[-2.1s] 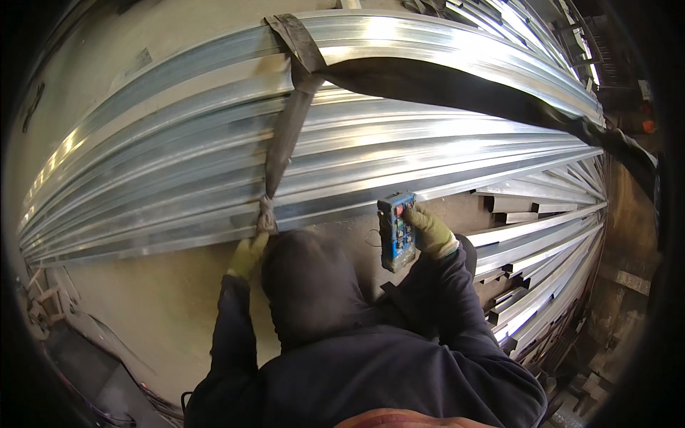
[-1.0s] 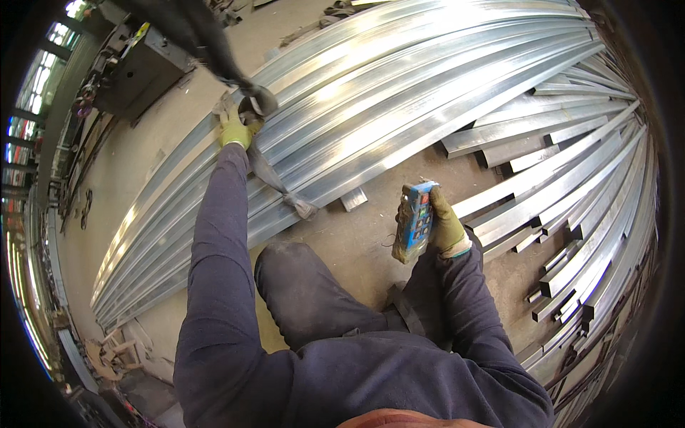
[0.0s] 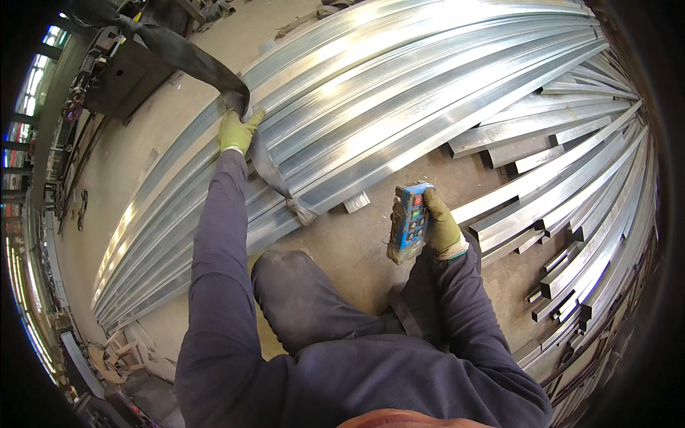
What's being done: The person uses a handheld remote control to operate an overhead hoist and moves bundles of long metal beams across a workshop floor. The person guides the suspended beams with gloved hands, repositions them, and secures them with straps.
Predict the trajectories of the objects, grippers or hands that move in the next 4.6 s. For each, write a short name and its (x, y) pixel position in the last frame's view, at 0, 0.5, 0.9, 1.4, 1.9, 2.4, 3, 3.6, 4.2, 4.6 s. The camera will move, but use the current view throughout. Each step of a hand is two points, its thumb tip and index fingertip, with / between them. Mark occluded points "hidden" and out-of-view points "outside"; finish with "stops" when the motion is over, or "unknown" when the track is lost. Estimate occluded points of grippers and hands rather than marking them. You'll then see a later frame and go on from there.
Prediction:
blue hoist remote control: (409, 223) (414, 221) (415, 224) (415, 224) (426, 217) stops
bundle of long galvanized beams: (289, 139) (289, 139) (289, 139) (289, 139) (289, 139) (255, 154) (267, 140) (255, 128) (247, 109) (250, 98)
gray lifting strap: (239, 107) (234, 97) (229, 98) (216, 102) (215, 103) (215, 126) (210, 159) (187, 118) (189, 82) (182, 65)
left hand: (261, 111)/(238, 105) (246, 93)/(231, 95) (235, 83)/(227, 90) (214, 79)/(209, 80) (198, 61)/(204, 69) (194, 29)/(198, 39) (115, 32)/(132, 39) outside/(106, 5) (159, 16)/(158, 23) outside/(149, 3)
right hand: (431, 191)/(403, 192) (435, 191)/(406, 193) (437, 192)/(408, 192) (437, 189)/(408, 192) (454, 183)/(420, 184) (451, 182)/(417, 182) (457, 187)/(420, 187) (456, 185)/(420, 185) stops

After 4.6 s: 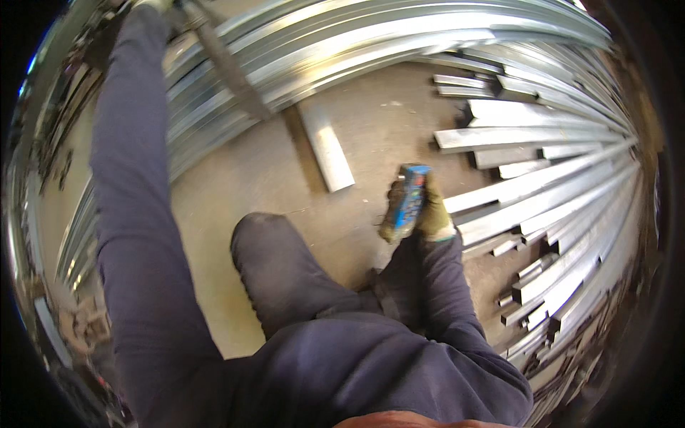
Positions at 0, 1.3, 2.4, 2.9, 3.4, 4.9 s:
blue hoist remote control: (406, 202) (396, 245) (387, 419) outside outside (395, 396)
bundle of long galvanized beams: (252, 64) (387, 68) (433, 140) (411, 140) (374, 115) (321, 64)
gray lifting strap: (196, 18) outside hidden hidden hidden hidden
left hand: outside outside (200, 250)/(170, 166) (119, 190)/(115, 159) (105, 235)/(88, 189) (394, 413)/(395, 396)
right hand: (435, 175)/(399, 172) (431, 217)/(392, 212) (439, 398)/(392, 390) outside outside (560, 161)/(558, 141)

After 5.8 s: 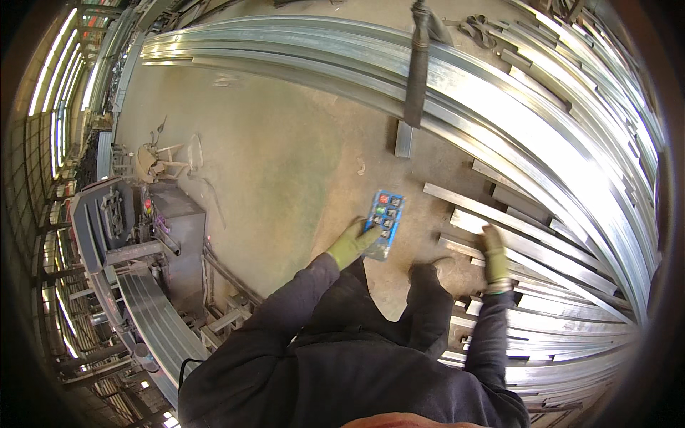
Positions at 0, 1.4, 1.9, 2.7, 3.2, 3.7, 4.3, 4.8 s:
blue hoist remote control: (383, 224) (348, 233) (351, 248) (334, 244) (319, 227) (268, 201) (261, 189) (245, 162)
bundle of long galvanized beams: (417, 75) (469, 168) (465, 161) (410, 135) (389, 106) (357, 83) (324, 73) (292, 74)
left hand: (379, 230)/(383, 228) (328, 107)/(326, 66) (315, 114)/(310, 74) (272, 108)/(268, 73) (254, 92)/(250, 63) (243, 82)/(240, 55) (228, 72)/(223, 49) (212, 76)/(207, 56)
right hand: (494, 234)/(491, 225) (375, 228)/(354, 216) (345, 252)/(354, 236) (336, 243)/(336, 236) (319, 222)/(323, 213) (269, 196)/(274, 194) (261, 183)/(269, 181) (253, 151)/(256, 150)

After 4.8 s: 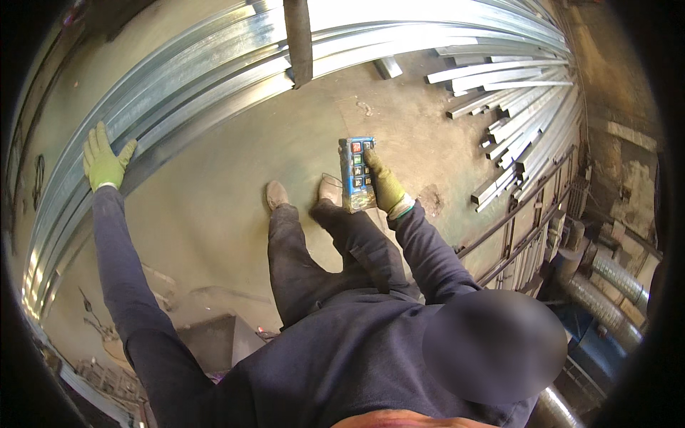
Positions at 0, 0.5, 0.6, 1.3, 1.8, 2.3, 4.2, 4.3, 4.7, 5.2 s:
blue hoist remote control: (359, 172) (366, 180) (366, 182) (367, 191) (366, 198) (362, 190) (379, 131) (379, 132) (349, 150) hidden
bundle of long galvanized beams: (294, 41) (240, 73) (237, 77) (228, 102) (245, 93) (250, 85) (247, 93) (247, 93) (240, 95) (249, 100)
gray lifting strap: (296, 27) (296, 27) (296, 27) (187, 81) (200, 76) (216, 58) (209, 74) (208, 69) (203, 72) (217, 76)
left hand: (129, 143)/(99, 123) (172, 141)/(136, 127) (191, 114)/(148, 96) (193, 50)/(193, 59) (209, 48)/(209, 56) (223, 30)/(220, 37) (213, 48)/(198, 48) (208, 44)/(202, 44) (200, 44)/(197, 43) (216, 44)/(211, 45)
right hand: (370, 148)/(347, 151) (371, 159)/(356, 168) (372, 161)/(359, 170) (373, 171)/(358, 178) (376, 181)/(362, 185) (371, 172)/(354, 176) (391, 125)/(378, 120) (390, 127)/(379, 123) (347, 151)/(350, 153) (408, 68)/(397, 64)

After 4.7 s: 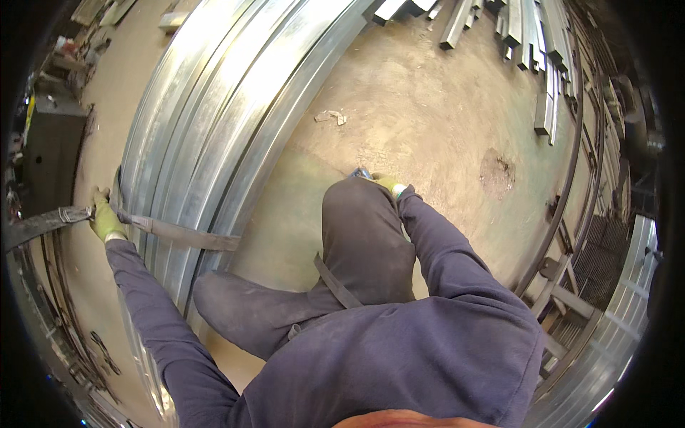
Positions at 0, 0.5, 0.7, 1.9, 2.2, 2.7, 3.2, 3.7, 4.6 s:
bundle of long galvanized beams: (182, 203) (195, 205) (198, 209) (210, 208) (175, 222) (172, 211) (184, 198) (196, 202) (220, 203)
gray lifting strap: (116, 215) (126, 209) (134, 214) (182, 225) (111, 212) (114, 209) (129, 205) (136, 205) (166, 204)
left hand: (96, 188)/(99, 186) (100, 179)/(106, 180) (98, 176)/(102, 173) (104, 177)/(107, 178) (88, 189)/(87, 182) (95, 192)/(95, 195) (114, 185)/(115, 191) (124, 189)/(125, 201) (129, 171)/(126, 176)
right hand: (359, 179)/(367, 177) (353, 24)/(339, 31) (353, 20)/(340, 29) (324, 97)/(321, 98) (367, 175)/(373, 162) (368, 196)/(366, 179) (361, 196)/(364, 176) (304, 101)/(290, 107) (307, 99)/(300, 101)

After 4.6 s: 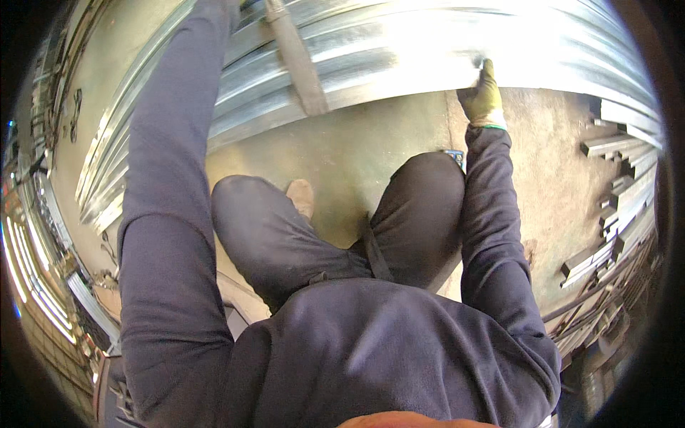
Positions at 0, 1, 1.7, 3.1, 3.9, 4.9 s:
bundle of long galvanized beams: (310, 59) (299, 26) stops
gray lifting strap: (276, 13) outside stops
single galvanized beam: hidden (301, 53) (309, 36) (316, 41) (328, 53) (314, 69)
left hand: outside outside (207, 157)/(193, 142) (210, 113)/(198, 89) (256, 104)/(247, 69) (254, 100)/(238, 65)
right hand: (481, 65)/(471, 58) (406, 13)/(413, 26) (346, 58)/(355, 69) (457, 38)/(461, 20) (496, 48)/(507, 34) (540, 69)/(541, 51)

